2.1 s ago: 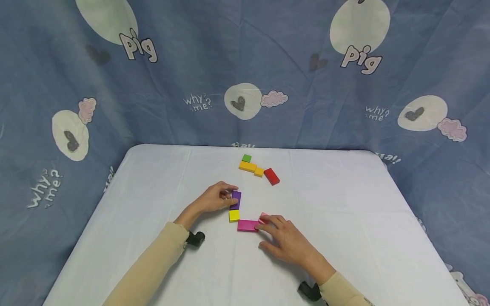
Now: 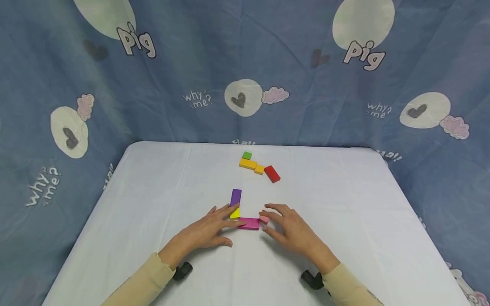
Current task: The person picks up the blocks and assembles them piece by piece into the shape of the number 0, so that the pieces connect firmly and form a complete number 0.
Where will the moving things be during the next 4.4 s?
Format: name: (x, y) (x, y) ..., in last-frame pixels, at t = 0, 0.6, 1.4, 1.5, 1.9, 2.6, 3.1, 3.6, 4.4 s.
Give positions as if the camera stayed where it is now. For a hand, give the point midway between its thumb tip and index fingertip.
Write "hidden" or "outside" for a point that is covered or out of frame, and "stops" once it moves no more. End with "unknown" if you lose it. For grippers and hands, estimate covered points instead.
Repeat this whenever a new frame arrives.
red rectangular block: (272, 173) (272, 173) (271, 172) (271, 172) (271, 172) (272, 176) (275, 178) (275, 182) (274, 185)
right hand: (255, 221) (275, 179) (263, 168) (263, 167) (262, 168) (265, 171) (266, 174) (266, 177) (266, 181)

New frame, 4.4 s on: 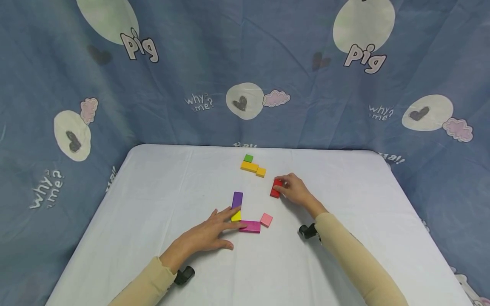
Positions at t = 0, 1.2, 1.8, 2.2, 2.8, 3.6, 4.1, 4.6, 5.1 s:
red rectangular block: (276, 188) (274, 193) (273, 196) (272, 198) (270, 201) stops
right hand: (267, 183) (265, 189) (263, 191) (263, 193) (261, 195) stops

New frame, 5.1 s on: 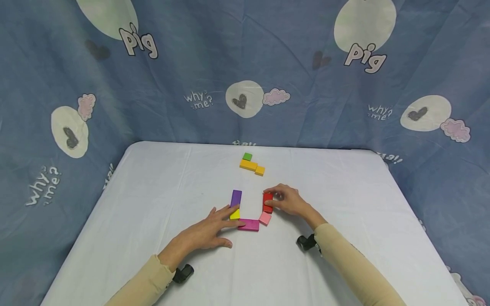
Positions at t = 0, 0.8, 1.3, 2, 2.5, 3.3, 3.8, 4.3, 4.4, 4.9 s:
small orange square block: (260, 171) (260, 171) (260, 171) (260, 170) (262, 172) (266, 177) (266, 177) (264, 181) stops
right hand: (258, 197) (261, 187) (259, 173) (254, 170) (256, 172) (260, 175) (258, 174) (257, 178) stops

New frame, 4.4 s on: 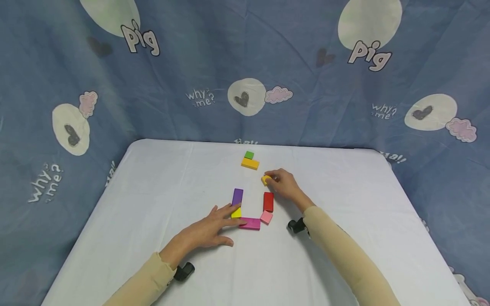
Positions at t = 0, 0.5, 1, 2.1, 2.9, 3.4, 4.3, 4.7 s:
left hand: (233, 233) (234, 218) (237, 226) stops
right hand: (258, 177) (259, 178) (259, 178) (258, 182) (258, 184) (258, 184) (261, 217) (257, 230)

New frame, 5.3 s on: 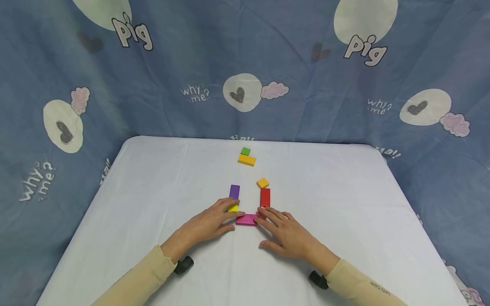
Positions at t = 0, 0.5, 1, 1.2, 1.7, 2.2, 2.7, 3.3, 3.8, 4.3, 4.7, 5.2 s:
small green square block: (245, 151) (245, 151) (245, 151) (245, 151) (245, 151) (245, 151) (247, 152) (242, 152) (239, 153) (237, 155) (235, 156) (232, 157)
left hand: (232, 222) (234, 217) (228, 178) (227, 170) (231, 160) (235, 158) (238, 155) (235, 156) (232, 155) (229, 157) (228, 157) (225, 159)

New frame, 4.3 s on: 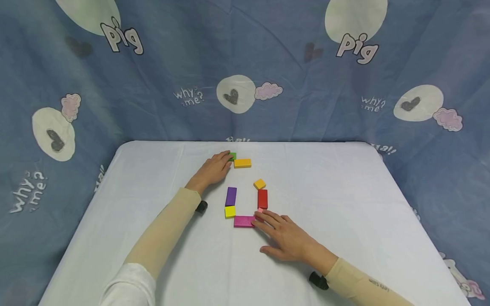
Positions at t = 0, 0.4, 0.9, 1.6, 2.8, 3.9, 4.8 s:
small green square block: (233, 156) (231, 158) (228, 159) (227, 162) (229, 169) (232, 179) (235, 181)
left hand: (225, 159) (224, 159) (221, 161) (221, 159) (223, 168) (227, 177) (230, 180)

